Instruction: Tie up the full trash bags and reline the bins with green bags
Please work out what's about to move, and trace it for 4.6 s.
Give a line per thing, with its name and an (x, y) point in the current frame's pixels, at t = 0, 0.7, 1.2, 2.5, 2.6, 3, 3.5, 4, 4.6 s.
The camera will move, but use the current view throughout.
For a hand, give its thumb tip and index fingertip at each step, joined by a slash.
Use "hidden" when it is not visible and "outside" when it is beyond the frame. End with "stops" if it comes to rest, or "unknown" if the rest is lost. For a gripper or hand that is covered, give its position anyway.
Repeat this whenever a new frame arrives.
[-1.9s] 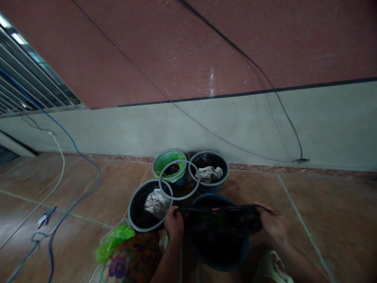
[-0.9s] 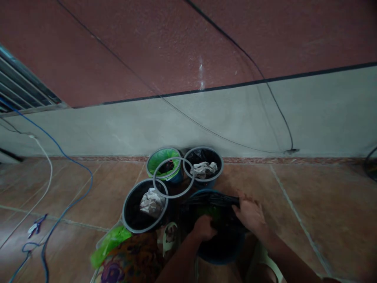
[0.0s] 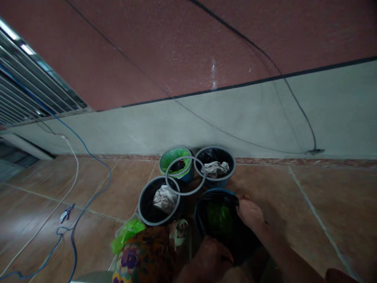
black trash bag with red drawstring: (224, 226) (229, 230) (231, 230) (225, 239) (225, 235) (224, 229) (223, 224) (225, 237) (225, 234)
left hand: (228, 266)/(238, 268) (218, 245)/(224, 245) (216, 239)/(218, 237) (224, 197)/(226, 193) (219, 194)/(221, 187) (225, 207)/(227, 209) (202, 187)/(205, 196) (232, 216)/(233, 220) (229, 211)/(228, 225)

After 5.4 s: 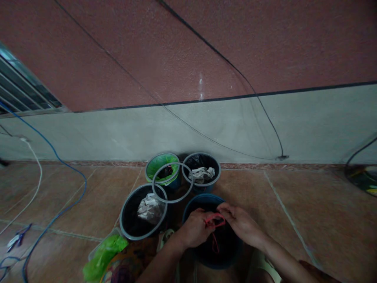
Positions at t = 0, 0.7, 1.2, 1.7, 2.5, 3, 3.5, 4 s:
left hand: (214, 229)/(221, 228) (214, 220)/(216, 224) (210, 217)/(210, 226) (202, 218)/(201, 223) (216, 224)/(218, 229) (211, 221)/(208, 219) (208, 220)/(215, 220) (208, 218)/(213, 222)

